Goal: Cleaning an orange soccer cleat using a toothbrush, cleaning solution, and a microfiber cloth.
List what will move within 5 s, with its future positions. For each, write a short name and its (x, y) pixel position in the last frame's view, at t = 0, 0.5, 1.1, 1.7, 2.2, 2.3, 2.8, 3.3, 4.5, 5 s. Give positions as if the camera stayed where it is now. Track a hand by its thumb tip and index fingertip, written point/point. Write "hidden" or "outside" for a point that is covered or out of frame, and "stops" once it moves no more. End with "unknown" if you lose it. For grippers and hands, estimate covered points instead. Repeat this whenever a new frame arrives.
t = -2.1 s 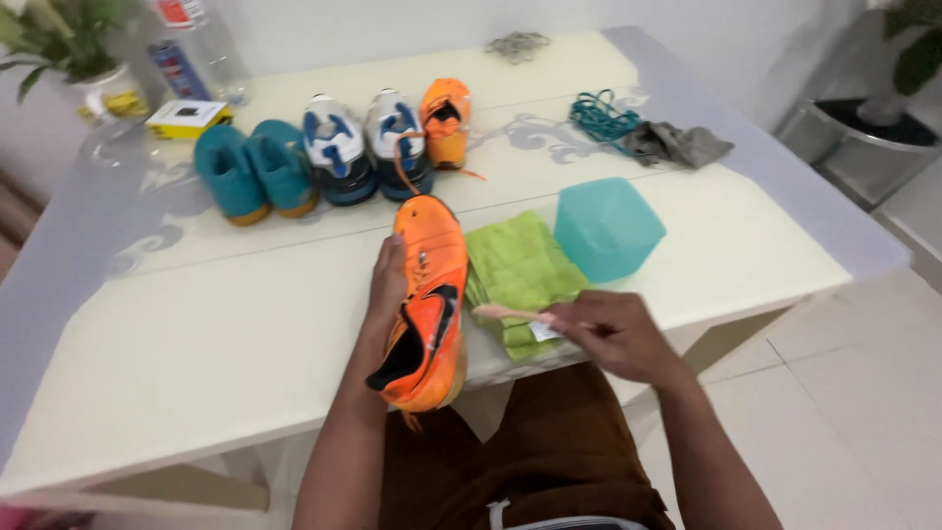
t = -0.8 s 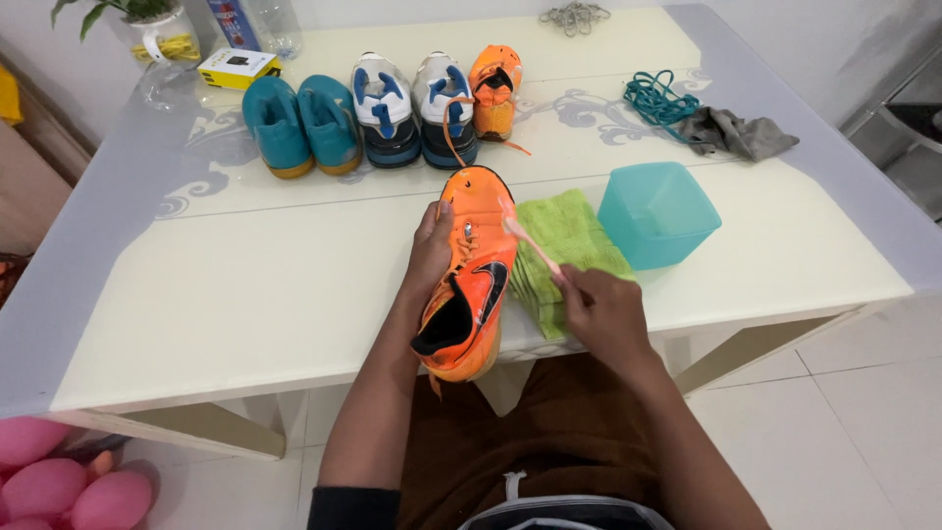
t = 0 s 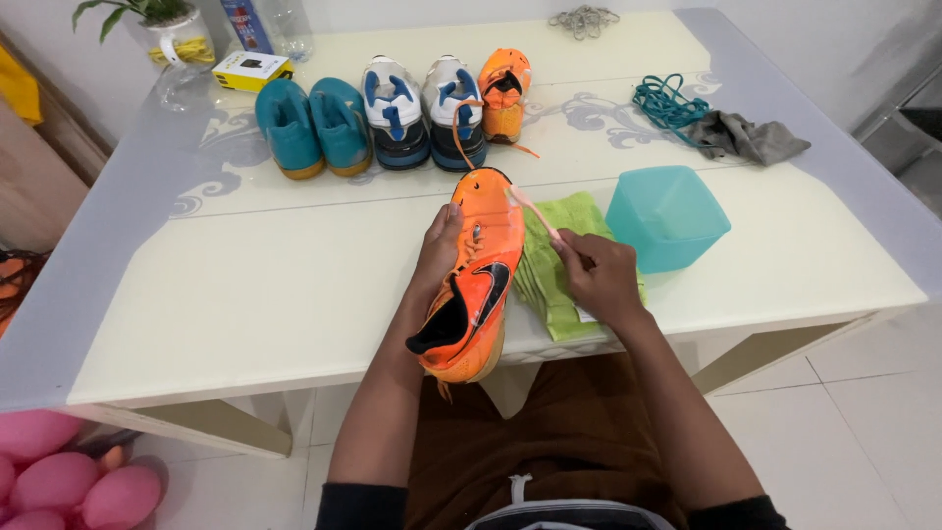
pink toothbrush: (543, 221) (546, 240) (545, 239) (544, 258) (547, 256) (540, 272) (545, 263) (544, 270) (540, 256) (544, 253)
left hand: (466, 199)/(460, 200) (457, 199)/(459, 199) (454, 204)/(455, 202) (449, 204)/(448, 203) stops
right hand: (553, 244)/(552, 242) (554, 256)/(559, 271) (558, 255)/(556, 257) (556, 269)/(552, 271) (558, 267)/(556, 264) (557, 276)/(552, 273) (554, 272)/(553, 268) (550, 278)/(555, 272) (552, 270)/(557, 263) (551, 267)/(555, 262)

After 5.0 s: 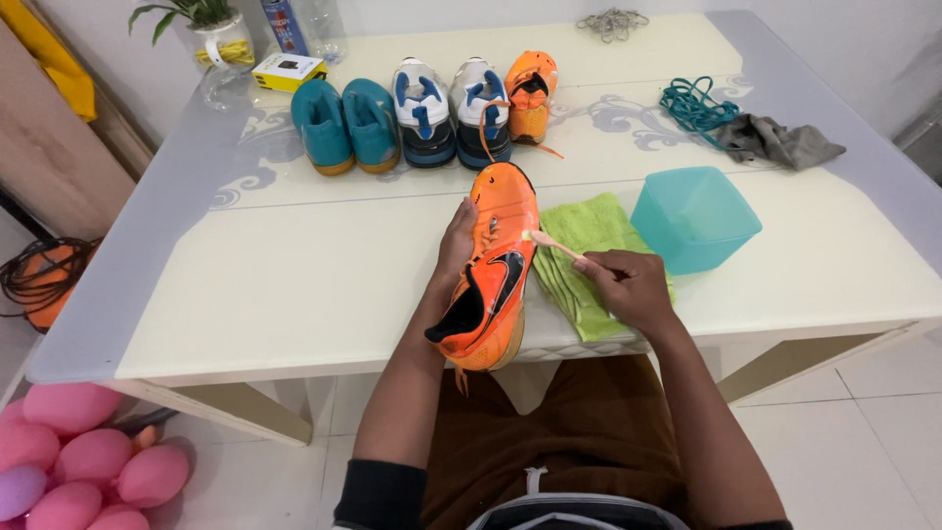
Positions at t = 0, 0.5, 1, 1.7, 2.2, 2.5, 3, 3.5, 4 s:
pink toothbrush: (568, 252) (573, 249) (562, 273) (568, 251) (568, 251) (559, 277) (563, 262) (566, 247) (566, 247)
right hand: (575, 265)/(579, 261) (577, 263)/(575, 262) (570, 284)/(574, 279) (575, 265)/(575, 267) (575, 264)/(571, 269) (566, 283)/(569, 274) (567, 273)/(571, 274) (573, 263)/(572, 268) (571, 263)/(571, 262)

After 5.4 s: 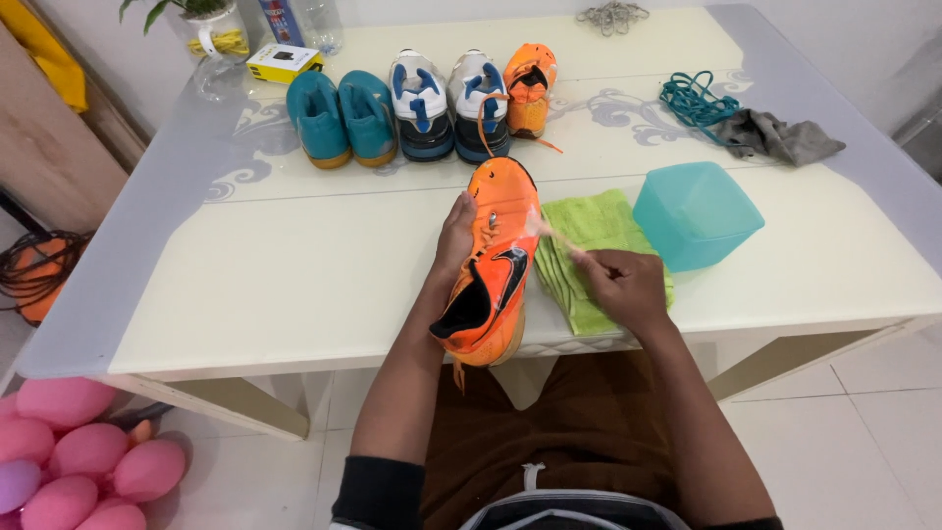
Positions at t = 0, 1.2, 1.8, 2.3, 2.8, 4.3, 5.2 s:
pink toothbrush: (567, 243) (567, 239) (558, 266) (567, 245) (572, 232) (561, 252) (558, 256)

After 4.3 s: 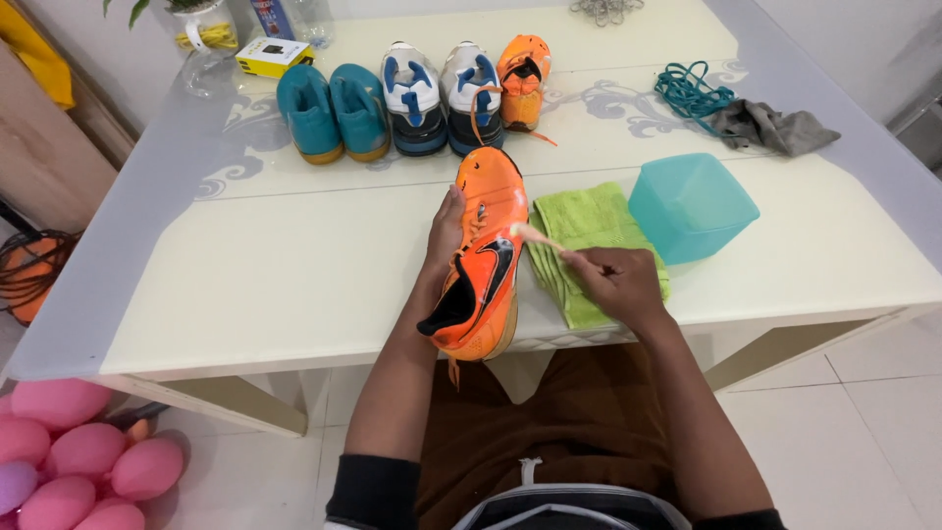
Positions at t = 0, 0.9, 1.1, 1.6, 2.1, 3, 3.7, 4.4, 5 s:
pink toothbrush: (555, 246) (553, 250) (564, 221) (556, 246) (558, 233) (556, 246) (553, 234) (563, 247) (563, 253)
left hand: (463, 179)/(470, 174) (459, 182)/(464, 180) (470, 182)/(472, 177) (463, 177)/(465, 178) (470, 185)/(474, 186) (467, 183)/(467, 185) (479, 190)/(474, 192) (458, 179)/(465, 180) (473, 182)/(471, 185)
right hand: (566, 258)/(566, 262) (562, 262)/(564, 259) (573, 238)/(571, 243) (565, 254)/(563, 259) (569, 249)/(567, 237) (569, 252)/(561, 257) (566, 247)/(566, 238) (569, 255)/(575, 267) (565, 261)/(568, 265)

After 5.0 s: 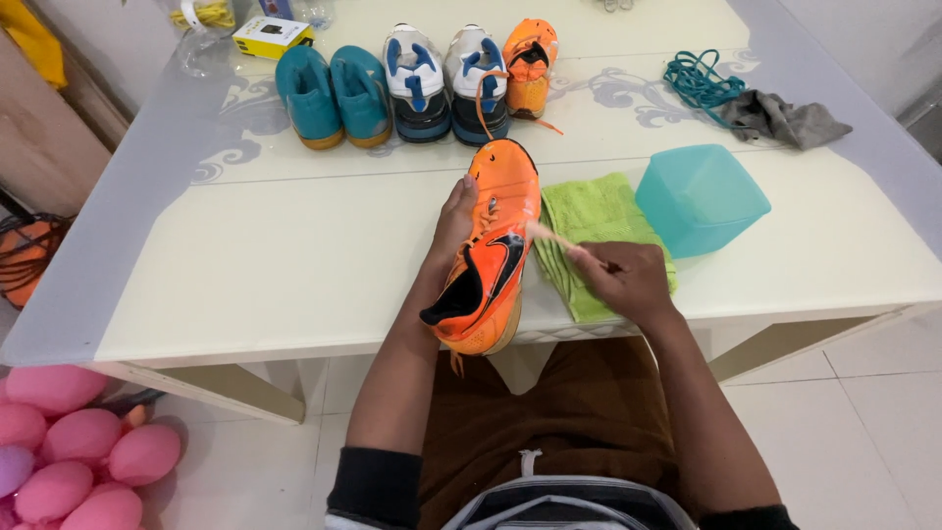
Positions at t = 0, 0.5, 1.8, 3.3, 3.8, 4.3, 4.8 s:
pink toothbrush: (568, 244) (568, 224) (563, 230) (571, 228) (566, 237) (568, 230) (573, 216)
right hand: (571, 253)/(573, 257) (575, 239)/(578, 248) (572, 246)/(577, 247) (577, 240)/(586, 253) (573, 251)/(577, 258) (573, 245)/(577, 252) (580, 236)/(581, 249)

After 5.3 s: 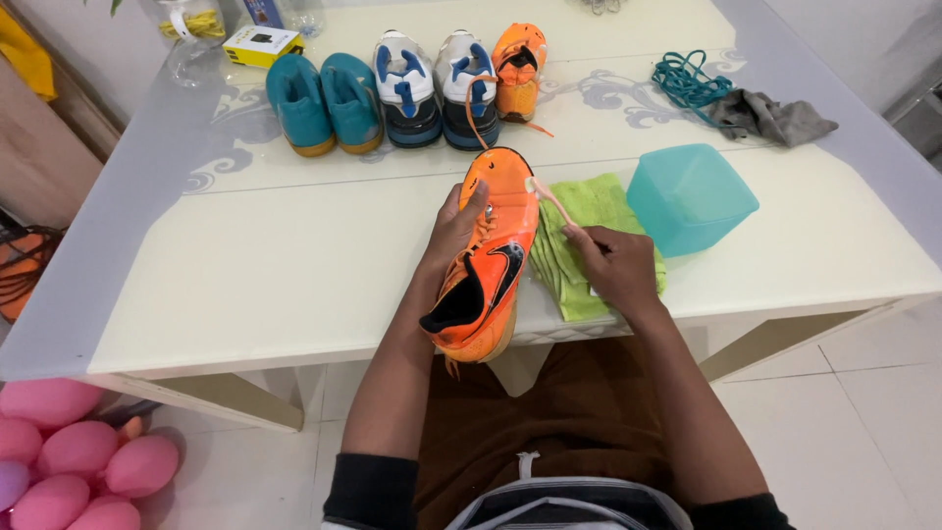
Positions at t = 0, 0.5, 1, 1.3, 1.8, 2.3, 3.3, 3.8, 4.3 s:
pink toothbrush: (564, 213) (564, 217) (552, 243) (549, 260) (552, 267) (552, 266) (556, 248) (548, 263) (545, 250)
left hand: (481, 178)/(487, 194) (483, 176)/(476, 185) (455, 175)/(457, 180) (452, 165)/(458, 172) (450, 168)/(453, 173) (450, 177)/(455, 176) (457, 174)/(457, 176) stops
right hand: (569, 231)/(569, 244) (567, 234)/(569, 248) (560, 257)/(564, 266) (558, 269)/(564, 267) (555, 275)/(563, 273) (556, 272)/(562, 271) (559, 260)/(561, 257) (554, 272)/(558, 266) (553, 262)/(550, 259)

